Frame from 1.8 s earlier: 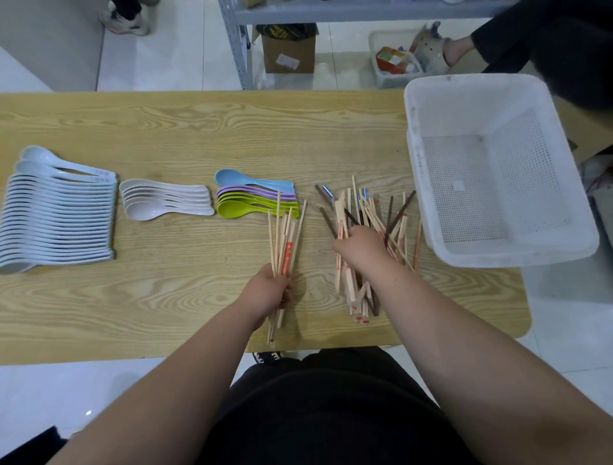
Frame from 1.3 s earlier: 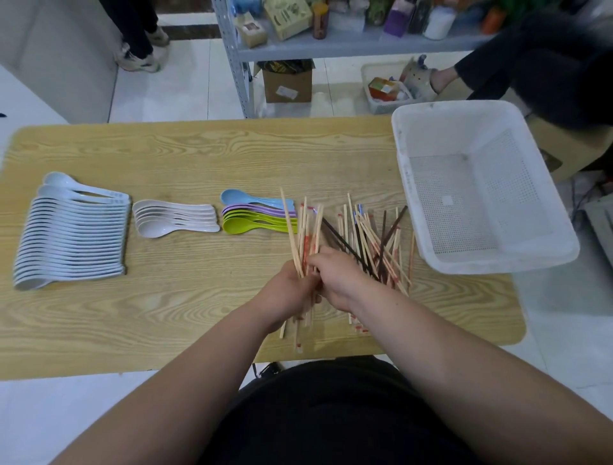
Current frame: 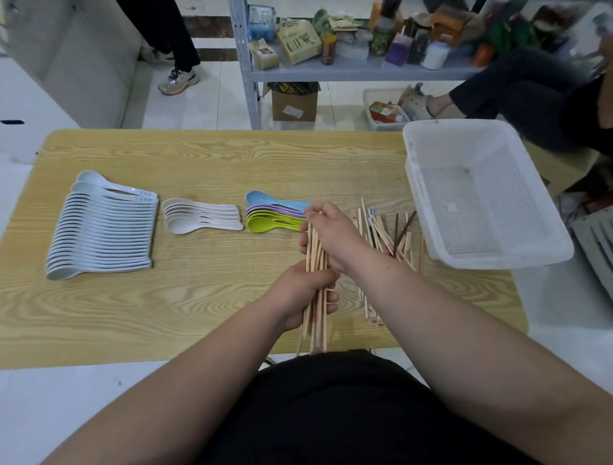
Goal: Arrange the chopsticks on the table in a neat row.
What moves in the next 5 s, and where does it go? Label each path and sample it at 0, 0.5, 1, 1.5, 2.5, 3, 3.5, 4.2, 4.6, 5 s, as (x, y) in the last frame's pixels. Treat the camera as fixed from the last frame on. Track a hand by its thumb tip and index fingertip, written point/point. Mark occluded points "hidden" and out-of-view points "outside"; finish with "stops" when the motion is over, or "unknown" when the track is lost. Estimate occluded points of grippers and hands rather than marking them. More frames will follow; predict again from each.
bundle of light wooden chopsticks: (315, 286) (305, 295) (317, 278) (342, 266) (337, 261) (334, 254) (336, 254) (333, 259) stops
left hand: (336, 276)/(331, 271) (325, 305)/(317, 298) (332, 281)/(328, 278) (355, 268)/(352, 264) (349, 254)/(346, 259) (345, 252)/(341, 252) (348, 251)/(343, 251) (346, 258)/(340, 256) stops
right hand: (308, 212)/(307, 213) (304, 233)/(307, 227) (399, 263)/(399, 242) (386, 261)/(388, 249) (385, 243)/(379, 235) (378, 241)/(383, 228) (372, 240)/(381, 239) (381, 243)/(380, 237) (381, 241)/(382, 232) (383, 230)/(381, 230)

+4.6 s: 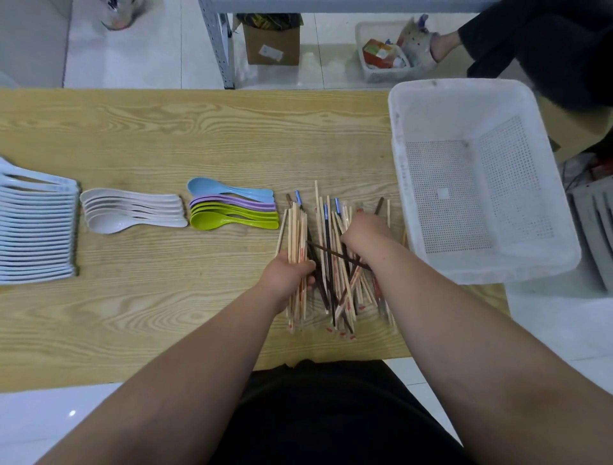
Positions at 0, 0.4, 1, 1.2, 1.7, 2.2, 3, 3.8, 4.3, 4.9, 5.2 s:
bundle of light wooden chopsticks: (297, 265) (295, 263) (278, 246) (297, 255) (283, 268) (284, 270) (279, 274) (282, 275) (277, 279) stops
dark brown chopstick: (352, 261) (362, 257) (378, 280) (376, 274) (374, 260) (377, 234) (386, 236) stops
left hand: (312, 264)/(305, 260) (310, 262)/(304, 258) (296, 244)/(291, 244) (314, 256)/(316, 252) (294, 274)/(289, 266) (296, 273)/(290, 266) (292, 278)/(287, 270) (293, 278)/(289, 270) (289, 283)/(286, 274) (287, 285)/(282, 277) (287, 288)/(282, 278)
right hand: (356, 237)/(359, 223) (358, 225)/(356, 224) (347, 181)/(345, 176) (314, 226)/(319, 226) (342, 251)/(340, 227) (358, 231)/(357, 224) (359, 248)/(355, 243) (340, 258)/(347, 256) (338, 259)/(350, 252) (344, 266)/(349, 253) (348, 268)/(348, 259)

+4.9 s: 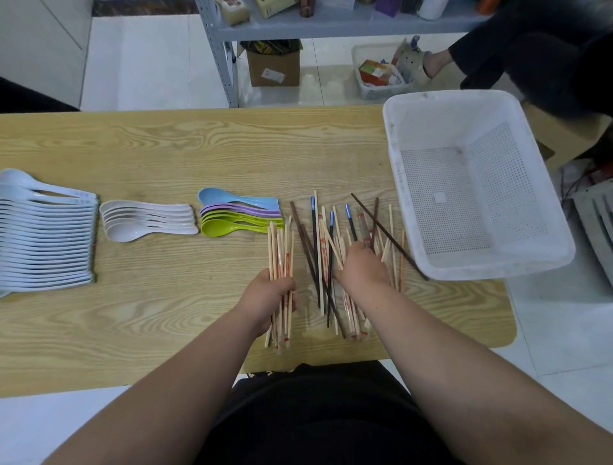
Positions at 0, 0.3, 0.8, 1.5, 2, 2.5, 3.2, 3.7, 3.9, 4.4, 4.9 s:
bundle of light wooden chopsticks: (282, 283) (282, 284) (274, 286) (278, 275) (280, 285) (250, 305) (270, 302) (271, 282) (279, 272) (282, 274) (269, 282)
left hand: (293, 286)/(288, 279) (294, 289)/(288, 281) (288, 289)/(283, 281) (291, 280)/(286, 271) (298, 290)/(299, 273) (266, 322)/(262, 292) (288, 315)/(290, 295) (285, 286)/(280, 275) (290, 277)/(287, 264) (295, 279)/(289, 267) (284, 296)/(286, 276)
right hand: (348, 269)/(352, 256) (351, 271)/(351, 262) (357, 269)/(353, 263) (345, 258)/(351, 262) (292, 279)/(290, 276) (260, 275)/(250, 271) (281, 273)/(261, 281) (332, 276)/(327, 273) (334, 268)/(332, 268) (331, 268)/(332, 261) (292, 281)/(294, 276)

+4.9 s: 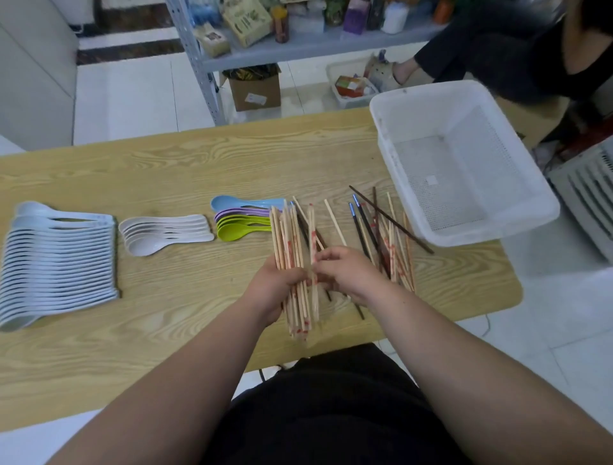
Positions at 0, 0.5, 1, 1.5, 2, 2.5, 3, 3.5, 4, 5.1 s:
bundle of light wooden chopsticks: (290, 270) (314, 274) (343, 264) (339, 263) (330, 264) (319, 266) (308, 273) (281, 285) (265, 291) (317, 268)
dark brown chopstick: (391, 220) (391, 220) (391, 220) (391, 220) (359, 225) (365, 219) (367, 203) stops
left hand: (306, 281)/(305, 264) (341, 280)/(328, 267) (364, 270)/(351, 259) (356, 270)/(345, 258) (346, 270)/(334, 258) (342, 272)/(325, 261) (323, 277)/(318, 267) (296, 290)/(289, 274) (286, 287)/(277, 281) (330, 290)/(315, 275)
right hand: (312, 267)/(313, 262) (329, 271)/(328, 268) (390, 260)/(414, 248) (390, 263)/(394, 260) (379, 266)/(380, 259) (381, 262)/(378, 261) (350, 279)/(341, 284) (291, 291)/(281, 283) (261, 306)/(265, 276) (293, 240)/(316, 178)

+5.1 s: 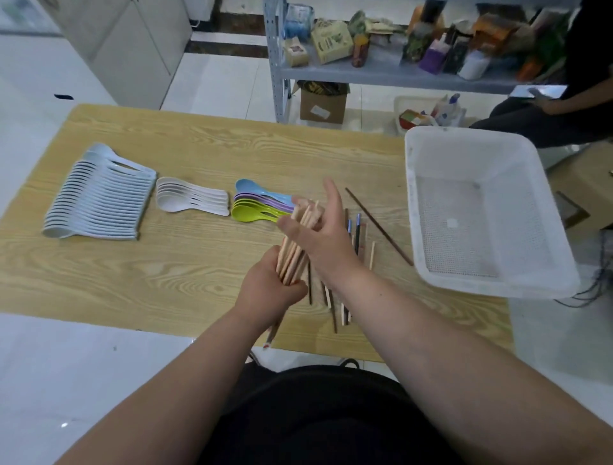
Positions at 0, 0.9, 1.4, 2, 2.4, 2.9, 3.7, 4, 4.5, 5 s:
bundle of light wooden chopsticks: (294, 259) (263, 247) (266, 251) (275, 271) (286, 269) (285, 269) (269, 269) (264, 267) (275, 257) (228, 267)
dark chopsticks in red-printed wrapper: (360, 271) (360, 271) (360, 271) (360, 271) (359, 272) (365, 275) (357, 274) (361, 278) (302, 271) (238, 275)
left hand: (302, 285)/(293, 266) (273, 257)/(272, 237) (269, 287)/(264, 272) (284, 293)/(277, 278) (300, 287)/(291, 276) (302, 284)/(290, 277) (278, 287)/(270, 275) (277, 284)/(270, 274) (289, 270)/(290, 261) (246, 274)/(244, 272)
right hand: (274, 222)/(318, 178) (245, 236)/(254, 227) (249, 227)/(259, 228) (368, 291)/(371, 287) (358, 271)/(364, 267) (365, 274)/(365, 270) (355, 282)/(359, 283) (364, 286)/(363, 287) (293, 270)/(295, 265) (241, 281)/(245, 274)

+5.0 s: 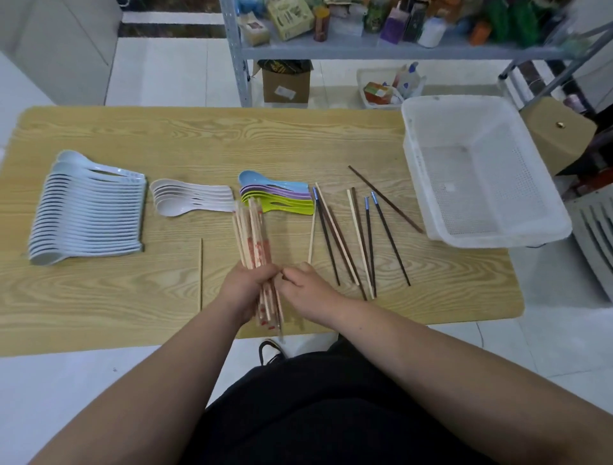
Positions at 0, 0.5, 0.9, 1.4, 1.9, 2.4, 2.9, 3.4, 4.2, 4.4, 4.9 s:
bundle of light wooden chopsticks: (259, 265) (158, 277) (201, 274) (235, 280) (272, 279) (286, 269) (298, 263) (271, 258) (288, 261) (288, 264) (286, 267)
pale bamboo chopstick: (311, 249) (311, 249) (311, 249) (311, 249) (311, 249) (311, 249) (311, 249) (318, 260) (360, 241) (366, 238) (359, 247)
left hand: (279, 268)/(274, 267) (168, 293)/(151, 290) (209, 289)/(195, 283) (236, 289)/(228, 280) (270, 288)/(262, 280) (295, 280)/(282, 274) (314, 273)/(310, 263) (288, 266)/(279, 257) (307, 267)/(295, 263) (305, 271)/(293, 263) (304, 273)/(293, 267)
right hand: (278, 276)/(274, 268) (268, 290)/(265, 285) (273, 292)/(269, 290) (294, 288)/(287, 288) (308, 276)/(304, 276) (317, 263)/(314, 263) (314, 242)/(311, 247) (312, 264)/(321, 261) (369, 246)/(368, 244) (368, 244)/(369, 242) (359, 252)/(364, 251)

